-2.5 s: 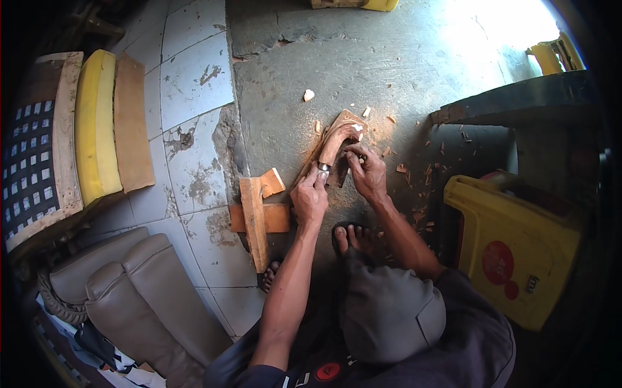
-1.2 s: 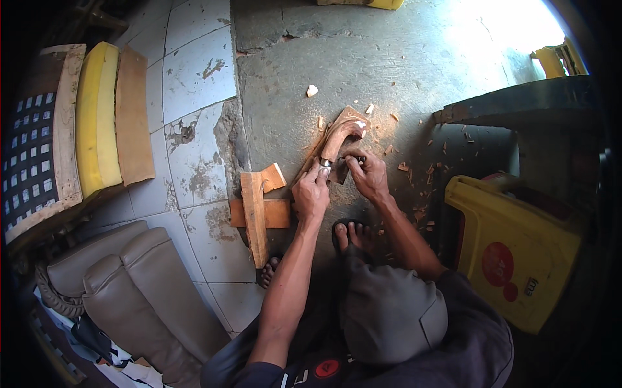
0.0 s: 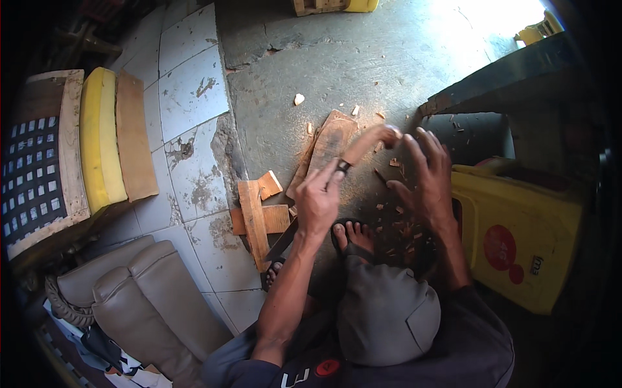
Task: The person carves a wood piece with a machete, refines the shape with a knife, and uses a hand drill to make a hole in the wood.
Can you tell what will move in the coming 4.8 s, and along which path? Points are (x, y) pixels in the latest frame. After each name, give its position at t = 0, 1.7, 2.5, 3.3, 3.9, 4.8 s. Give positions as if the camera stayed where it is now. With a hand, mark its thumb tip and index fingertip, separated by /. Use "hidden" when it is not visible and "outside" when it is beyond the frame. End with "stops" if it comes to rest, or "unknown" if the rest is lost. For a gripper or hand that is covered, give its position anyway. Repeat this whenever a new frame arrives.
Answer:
machete with wooden handle: (326, 184) (340, 68) (522, 180) (328, 130) (329, 134) (334, 135)
wood block: (330, 144) (308, 140) (319, 143) (322, 144) (321, 145) (327, 146)
left hand: (339, 177)/(334, 164) (300, 150)/(284, 136) (311, 152)/(299, 139) (318, 156)/(308, 141) (317, 157)/(305, 142) (319, 154)/(310, 138)
right hand: (399, 182)/(410, 144) (364, 180)/(370, 157) (403, 178)/(402, 168) (342, 180)/(353, 184) (347, 189)/(358, 199) (355, 183)/(363, 187)

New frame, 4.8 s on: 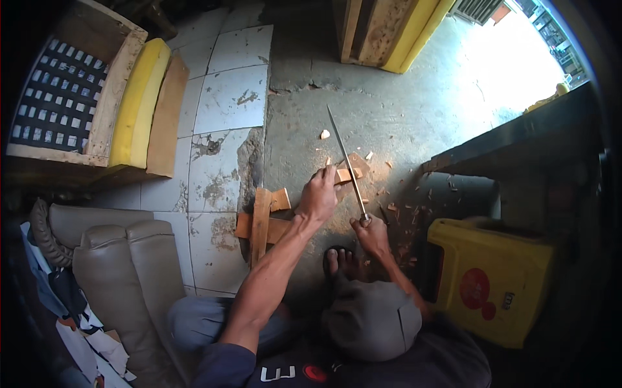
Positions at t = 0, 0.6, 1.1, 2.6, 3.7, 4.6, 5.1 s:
machete with wooden handle: (350, 170) (434, 134) (357, 170) (360, 191) (356, 168) (362, 165) (361, 166)
wood block: (343, 177) (345, 172) (350, 176) (352, 171) (351, 177) (355, 174) (359, 174)
left hand: (334, 182)/(330, 167) (336, 182)/(332, 168) (344, 184)/(342, 169) (350, 182)/(348, 166) (345, 187)/(342, 170) (350, 181)/(347, 168) (357, 180)/(354, 169)
right hand: (357, 214)/(363, 219) (397, 204)/(400, 211) (358, 224)/(369, 233) (355, 214)/(364, 221) (360, 224)/(369, 230) (363, 222)/(372, 229) (358, 212)/(365, 214)

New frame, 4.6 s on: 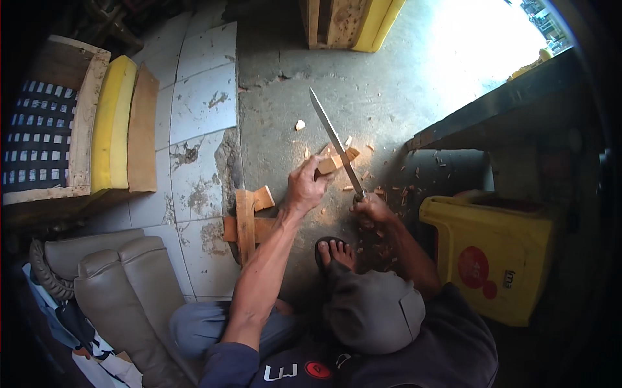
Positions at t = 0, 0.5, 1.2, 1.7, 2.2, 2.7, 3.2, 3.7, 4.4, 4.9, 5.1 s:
machete with wooden handle: (341, 152) (341, 153) (354, 114) (502, 222) (490, 192) (465, 200) (344, 176) (363, 107) (350, 166) (387, 132) (374, 130)
wood block: (333, 163) (337, 162) (316, 160) (317, 161) (321, 159) (324, 159) (329, 161) (332, 160) (339, 166) (305, 173) (307, 174)
left hand: (330, 171)/(324, 157) (336, 169)/(332, 158) (307, 170)/(297, 158) (305, 178)/(295, 170) (312, 173)/(301, 161) (314, 173)/(303, 160) (315, 173)/(312, 161) (319, 171)/(310, 158) (335, 173)/(331, 159) (305, 185)/(292, 176) (307, 186)/(293, 177)
right hand: (349, 210)/(360, 216) (343, 201)/(351, 201) (354, 192)/(361, 197) (405, 195)/(402, 201) (403, 195)/(399, 205) (370, 195)/(372, 202) (354, 212)/(360, 216) (361, 207)/(371, 211) (356, 218)/(365, 220) (382, 212)/(380, 208) (373, 204)/(372, 204)

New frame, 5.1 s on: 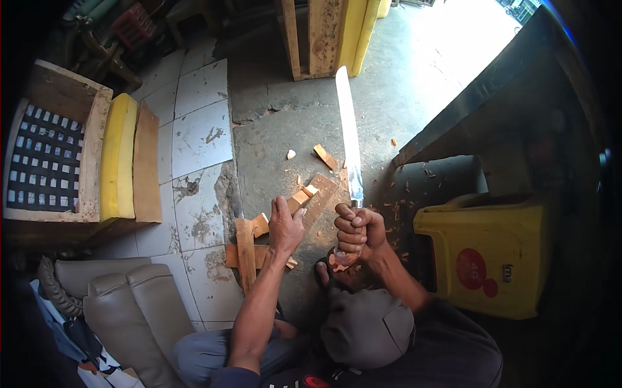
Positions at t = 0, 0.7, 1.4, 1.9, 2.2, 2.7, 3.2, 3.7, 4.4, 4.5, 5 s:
machete with wooden handle: (351, 150) (343, 156) (337, 168) (330, 159) (323, 169) (321, 168) (319, 155) (321, 150) (319, 158) (319, 160) (318, 167)
wood block: (299, 199) (297, 198) (296, 199) (298, 196) (293, 200) (289, 201) (288, 207) (293, 200) stops
right hand: (358, 219)/(357, 219) (354, 225)/(352, 225) (337, 213)/(353, 210) (352, 188)/(358, 195) (332, 202)/(336, 201) (333, 200)/(334, 197) (327, 187)/(332, 184) (344, 190)/(351, 191) (317, 170)/(310, 169) (312, 183)/(297, 180) (331, 208)/(333, 193)

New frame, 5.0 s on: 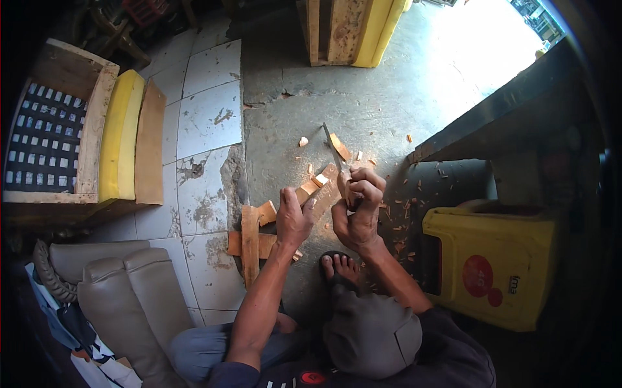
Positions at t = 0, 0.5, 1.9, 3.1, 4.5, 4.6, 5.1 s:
machete with wooden handle: (337, 157) (335, 161) (335, 157) (349, 157) (329, 189) (331, 189) (334, 192)
wood block: (308, 189) (308, 189) (309, 188) (307, 190) (318, 184) (319, 186) (328, 185)
left hand: (311, 201)/(296, 191) (312, 199)/(296, 190) (312, 200)/(296, 192) (310, 201)/(295, 191) (317, 195)/(307, 180) (316, 195)/(307, 179) (324, 194)/(317, 176)
right hand: (346, 202)/(352, 186) (343, 203)/(345, 190) (340, 193)/(343, 180) (376, 177)/(389, 166) (346, 233)/(353, 235) (346, 231)/(353, 234) (342, 231)/(347, 231)

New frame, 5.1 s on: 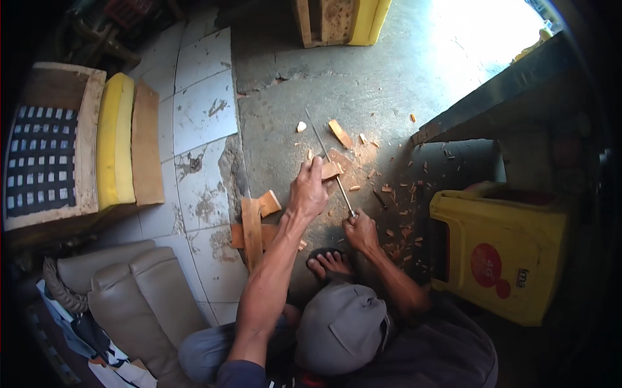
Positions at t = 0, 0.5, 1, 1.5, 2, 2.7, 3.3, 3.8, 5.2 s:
machete with wooden handle: (336, 178) (331, 176) (335, 164) (324, 132) (325, 150) (326, 160) (350, 159) (409, 135) (325, 174)
wood block: (328, 172) (319, 185) (328, 204) (313, 167) (317, 168) (319, 171) (318, 168) (341, 186) (310, 168)
left hand: (325, 182)/(316, 163) (319, 195)/(315, 183) (321, 229)/(328, 214) (318, 180)/(302, 161) (316, 177)/(301, 162) (317, 182)/(304, 170) (314, 181)/(295, 175) (322, 177)/(322, 189) (299, 183)/(282, 170)
right hand: (346, 218)/(351, 218) (349, 229)/(355, 229) (335, 217)/(341, 214) (335, 192)/(345, 195) (338, 205)/(348, 212) (339, 218)/(351, 224) (359, 218)/(373, 231) (371, 203)/(376, 206) (349, 216)/(355, 216)

